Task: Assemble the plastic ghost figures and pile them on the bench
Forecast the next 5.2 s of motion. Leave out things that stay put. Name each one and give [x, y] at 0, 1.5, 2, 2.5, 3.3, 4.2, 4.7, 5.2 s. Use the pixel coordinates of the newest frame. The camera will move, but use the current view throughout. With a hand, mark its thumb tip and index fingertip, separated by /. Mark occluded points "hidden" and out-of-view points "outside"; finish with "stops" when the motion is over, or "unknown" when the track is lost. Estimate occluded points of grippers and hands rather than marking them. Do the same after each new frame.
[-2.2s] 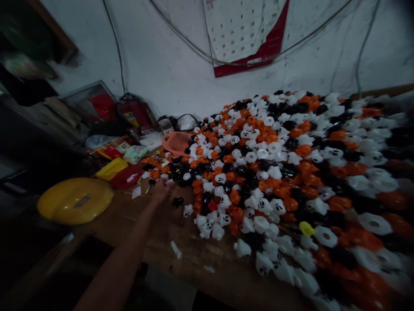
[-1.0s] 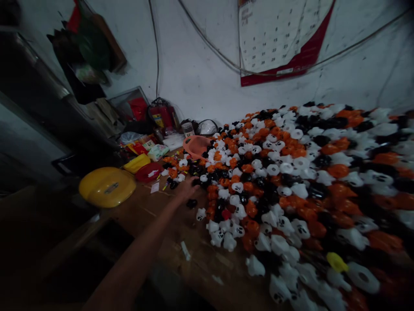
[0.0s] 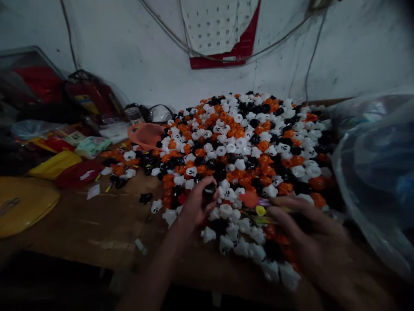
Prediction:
black plastic figure: [208, 194] [183, 183] hidden hidden hidden hidden hidden hidden
black plastic figure: [146, 199] [146, 199] [146, 200] [176, 193] [223, 211] [227, 219] [232, 219] [226, 223]
toy stick with red-orange end: [251, 200] [191, 181] hidden hidden hidden hidden hidden hidden
toy stick with green beads: [267, 219] [238, 245] [232, 244] [237, 237] [248, 223] [248, 226] [248, 227] [240, 227]
left hand: [212, 177]/[215, 186] [176, 171]/[181, 180] [148, 193]/[144, 188] [173, 186]/[179, 186] [214, 199]/[228, 201] unknown
right hand: [279, 211]/[277, 203] [243, 228]/[243, 205] [238, 249]/[230, 240] unknown

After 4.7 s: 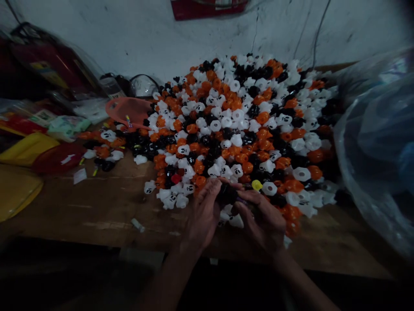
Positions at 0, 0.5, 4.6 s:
toy stick with green beads: [243, 201] [234, 202] hidden
right hand: [239, 204]/[238, 196] [238, 208]/[235, 199] [337, 168]/[329, 160]

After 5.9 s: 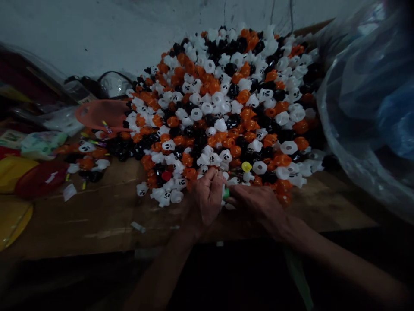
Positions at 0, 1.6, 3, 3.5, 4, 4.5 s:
pink plastic basket: [103, 115] [103, 115] [108, 119] [103, 122] [104, 102] [105, 80]
toy stick with green end: [226, 194] [92, 143] hidden hidden hidden hidden
left hand: [221, 174]/[226, 185] [114, 152]/[106, 141] [118, 159]/[112, 155] [103, 165]/[104, 158] stops
right hand: [233, 200]/[232, 202] [126, 159]/[130, 158] [120, 147]/[119, 141] [104, 155]/[113, 148] unknown

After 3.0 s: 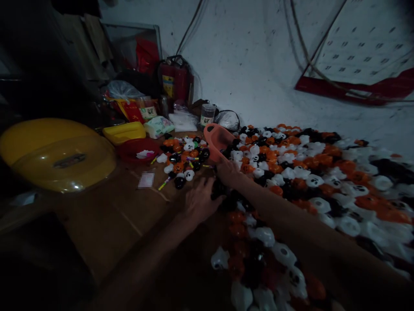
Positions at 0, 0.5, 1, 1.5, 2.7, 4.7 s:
pink plastic basket: [219, 143] [217, 144] [232, 133] [247, 122] [239, 73] [226, 136]
left hand: [220, 193]/[214, 182] [197, 182]/[200, 175] [197, 183]/[202, 173] [196, 182]/[201, 173] [200, 182]/[204, 175] [207, 166]/[213, 162]
right hand: [217, 175]/[218, 168] [206, 174]/[212, 172] unknown

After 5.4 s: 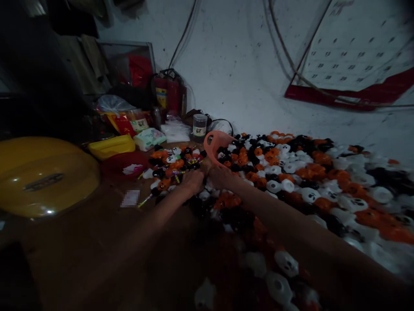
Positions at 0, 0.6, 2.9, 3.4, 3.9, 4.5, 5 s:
left hand: [205, 184]/[201, 180] [200, 177]/[204, 172] unknown
right hand: [208, 180]/[211, 174] [217, 194]/[220, 188] unknown

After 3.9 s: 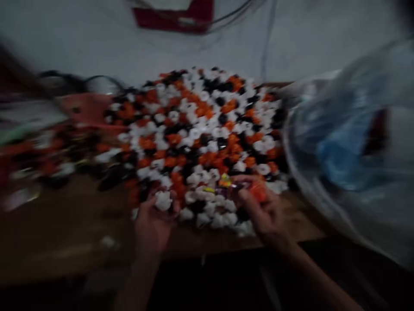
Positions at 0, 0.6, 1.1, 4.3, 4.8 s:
white ghost figure: hidden [142, 215] [134, 231] [147, 240] [147, 240]
beaded toy stick with orange end: [241, 187] [159, 220] [160, 220] [153, 221] [153, 221]
right hand: [245, 192]/[239, 180] [149, 232]/[144, 212] [154, 230]/[148, 220] unknown

